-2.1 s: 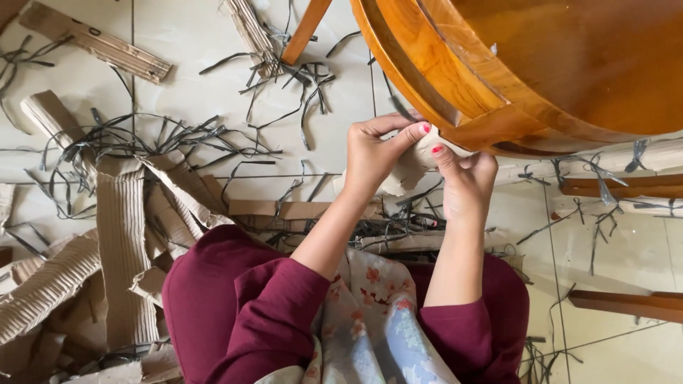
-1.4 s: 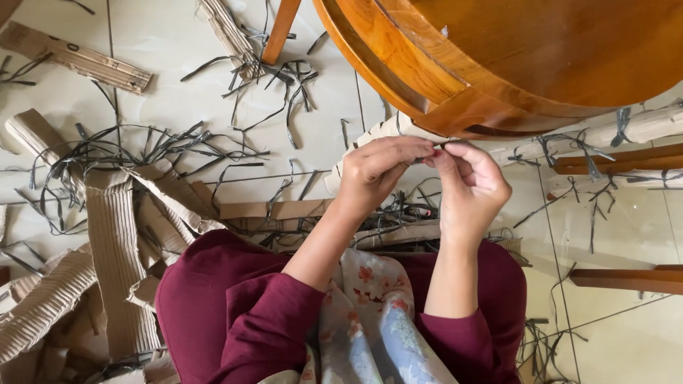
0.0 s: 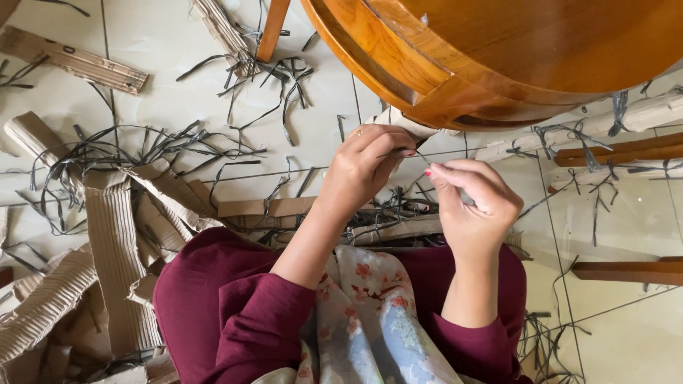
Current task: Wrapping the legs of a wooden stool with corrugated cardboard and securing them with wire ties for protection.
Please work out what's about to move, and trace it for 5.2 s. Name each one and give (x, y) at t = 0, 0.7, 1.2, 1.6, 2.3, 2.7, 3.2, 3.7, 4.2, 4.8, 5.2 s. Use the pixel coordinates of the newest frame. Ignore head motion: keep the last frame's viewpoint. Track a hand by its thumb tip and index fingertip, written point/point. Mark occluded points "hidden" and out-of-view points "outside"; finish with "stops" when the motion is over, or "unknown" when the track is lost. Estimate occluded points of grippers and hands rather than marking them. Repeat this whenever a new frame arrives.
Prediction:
dark grey plastic tie: (416, 154) (417, 142) (400, 145) (402, 153) (405, 148) (407, 148) (424, 177) (434, 154) (433, 153) (411, 145) (410, 142)
left hand: (412, 146)/(414, 143) (406, 132)/(402, 118) (392, 153)/(400, 157) (400, 156)/(391, 156) (404, 155)/(399, 160) (395, 142)/(392, 136) (419, 151)/(427, 157) (417, 144)/(421, 145) (414, 143)/(422, 144) (412, 139)/(406, 146) (412, 148)/(407, 128)
right hand: (432, 163)/(430, 165) (412, 145)/(402, 151) (418, 147)/(410, 157) (407, 157)/(410, 153) (433, 137)/(431, 131) (427, 142)/(433, 133) (433, 148)/(429, 137) (435, 167)/(430, 166) (439, 168)/(433, 164) (426, 143)/(418, 147) (415, 141)/(410, 144)

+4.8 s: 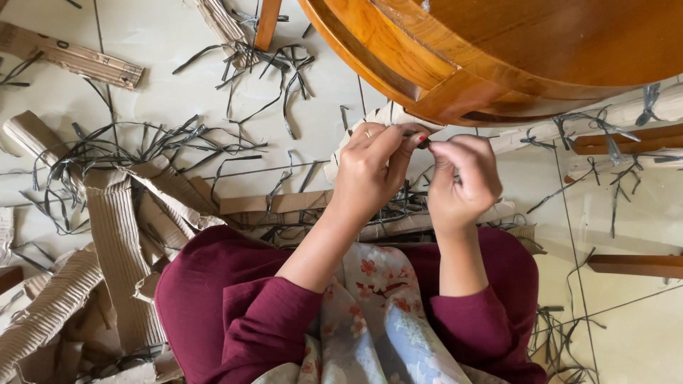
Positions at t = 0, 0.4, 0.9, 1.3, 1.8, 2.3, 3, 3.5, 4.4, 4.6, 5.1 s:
dark grey plastic tie: (420, 140) (420, 137) (410, 133) (412, 134) (410, 137) (410, 139) (416, 140) (419, 144) (433, 150) (436, 137) (434, 139)
left hand: (422, 133)/(415, 141) (422, 143)/(416, 122) (408, 143)/(396, 143) (408, 144)/(359, 105) (412, 151)/(372, 102) (407, 149)/(368, 124) (410, 146)/(390, 135) (406, 139)/(410, 136) (418, 137)/(426, 144) (420, 139)/(418, 138) (424, 143)/(429, 147)
right hand: (437, 137)/(428, 141) (425, 135)/(419, 139) (427, 127)/(414, 134) (424, 139)/(416, 144) (424, 137)/(417, 145) (422, 142)/(415, 147) (429, 147)/(435, 140) (422, 139)/(427, 137) (446, 131)/(445, 142) (439, 141)/(438, 148) (423, 150)/(420, 161)

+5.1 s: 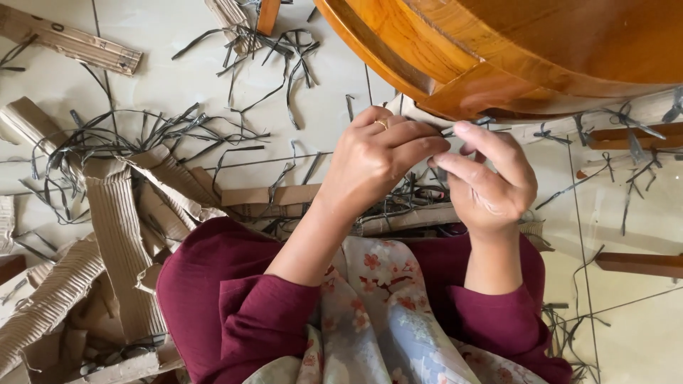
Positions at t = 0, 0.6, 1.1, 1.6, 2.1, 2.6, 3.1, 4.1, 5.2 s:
dark grey plastic tie: (448, 132) (441, 137) (426, 129) (436, 126) (443, 131) (436, 140) (432, 132) (415, 159) (415, 159)
left hand: (438, 137)/(443, 141) (432, 133)/(434, 131) (415, 129)/(428, 113) (429, 159)/(439, 103) (427, 139)/(421, 97) (415, 136)/(416, 152) (378, 132)/(362, 135) (288, 158)/(307, 164) (303, 169)/(310, 179)
right hand: (436, 144)/(432, 156) (443, 137)/(443, 137) (427, 144)/(433, 136) (444, 143)/(440, 138) (448, 141)/(443, 143) (440, 139)/(437, 141) (462, 130)/(466, 124) (330, 180)/(328, 183) (406, 192)/(403, 197)

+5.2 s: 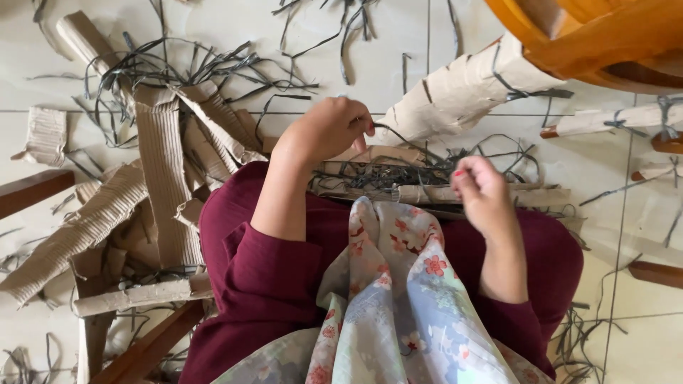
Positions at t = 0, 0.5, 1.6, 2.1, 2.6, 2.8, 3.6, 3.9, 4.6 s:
dark grey plastic tie: hidden hidden hidden hidden hidden (318, 169) (374, 130) (510, 181) (496, 125)
short dark plastic tie: hidden hidden hidden (317, 163) (318, 86) (335, 116) stops
left hand: (364, 124)/(368, 136) (325, 150)/(319, 138) (325, 123)/(315, 111) (314, 122)/(297, 97) (303, 114)/(287, 88) (305, 112)/(290, 83) (302, 97)/(310, 97) (411, 123)/(413, 106) (493, 137)/(488, 76)
right hand: (458, 169)/(453, 173) (359, 162)/(366, 155) (341, 175)/(340, 169) (316, 172)/(325, 167) (328, 147)/(329, 137) (322, 179)/(323, 173) (395, 119)/(395, 111) (525, 180)/(529, 178) (514, 120)/(504, 115)

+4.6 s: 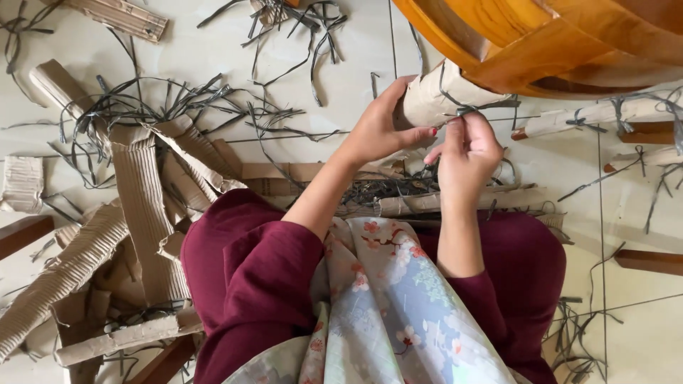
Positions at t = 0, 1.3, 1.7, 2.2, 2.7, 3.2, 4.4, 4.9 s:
dark grey plastic tie: (444, 126) (387, 111) (417, 119) (440, 127) (439, 135) (432, 145) (432, 137) (423, 138)
left hand: (444, 138)/(431, 80) (375, 115)/(372, 117) (420, 164)/(415, 160) (412, 139)/(433, 129) (425, 141)/(448, 126) (421, 134)/(432, 141) (412, 143)/(426, 141) (406, 149)/(418, 148)
right hand: (458, 120)/(448, 116) (435, 129)/(444, 122) (444, 119)/(443, 121) (447, 136)/(439, 133) (422, 154)/(413, 160) (431, 148)/(439, 133) (441, 146)/(441, 134) (435, 138)/(427, 128)

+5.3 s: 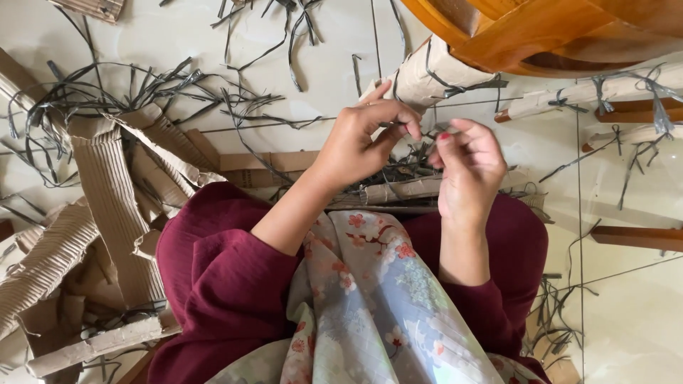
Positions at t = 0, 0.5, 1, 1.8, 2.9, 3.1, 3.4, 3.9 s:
dark grey plastic tie: (425, 132) (419, 126) (424, 111) (428, 117) (442, 120) (434, 114) (427, 120) (428, 120)
left hand: (407, 124)/(416, 134) (411, 130)/(419, 144) (393, 133)/(410, 125) (416, 122)/(421, 134) (436, 113)/(435, 121) (436, 110)/(431, 122) (416, 116)/(428, 113) (401, 120)/(423, 96)
right hand: (445, 134)/(453, 120) (435, 155)/(420, 171) (434, 115)/(428, 126) (469, 110)/(441, 123) (452, 119)/(451, 108) (439, 116)/(440, 111) (442, 117)/(439, 116) (431, 121)/(431, 119)

